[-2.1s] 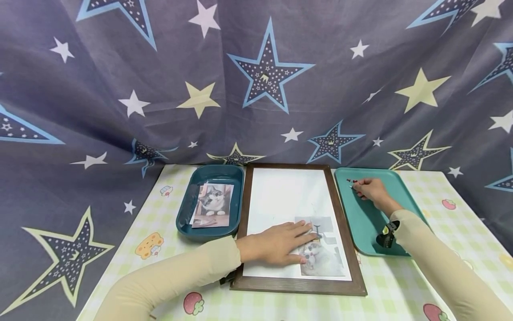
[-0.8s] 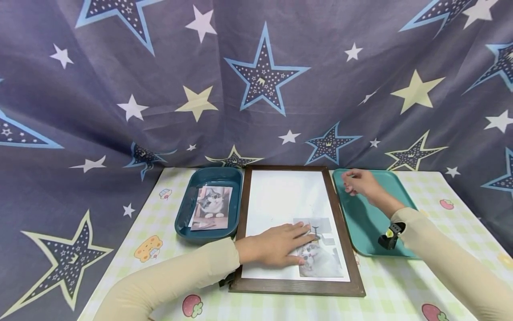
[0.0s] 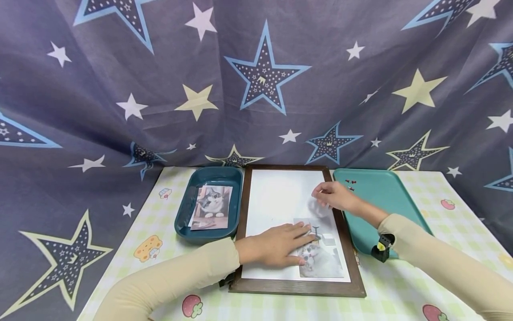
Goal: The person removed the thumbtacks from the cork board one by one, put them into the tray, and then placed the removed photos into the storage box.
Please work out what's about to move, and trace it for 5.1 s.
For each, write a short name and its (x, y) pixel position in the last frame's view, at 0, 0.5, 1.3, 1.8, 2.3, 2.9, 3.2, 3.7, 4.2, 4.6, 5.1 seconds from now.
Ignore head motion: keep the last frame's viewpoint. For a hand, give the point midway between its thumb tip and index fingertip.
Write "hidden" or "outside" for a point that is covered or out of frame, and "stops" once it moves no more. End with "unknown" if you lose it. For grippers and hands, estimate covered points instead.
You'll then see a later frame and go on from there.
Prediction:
right hand: (307, 195) (305, 205) (308, 211) (311, 214) (317, 221) (318, 226) (320, 229) (318, 230) (318, 230) (318, 230) (316, 224)

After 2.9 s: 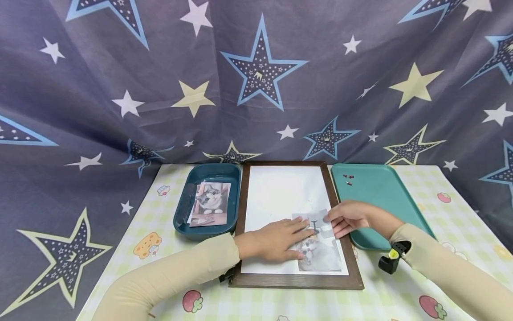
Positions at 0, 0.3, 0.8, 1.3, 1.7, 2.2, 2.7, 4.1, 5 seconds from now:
pale grey cat photo: (316, 240) (316, 240) (315, 239) (316, 240) (315, 239) (312, 235) (304, 222) (257, 183) (234, 185)
right hand: (316, 221) (318, 224) (316, 225) (316, 225) (316, 225) (314, 220) (310, 204) (268, 169) (242, 170)

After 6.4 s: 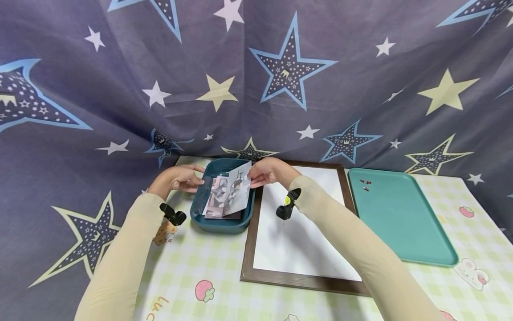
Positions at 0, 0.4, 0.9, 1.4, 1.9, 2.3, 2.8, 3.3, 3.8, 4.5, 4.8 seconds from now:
pale grey cat photo: (236, 188) (235, 189) (230, 192) (228, 193) (225, 194) (226, 195) (224, 197) stops

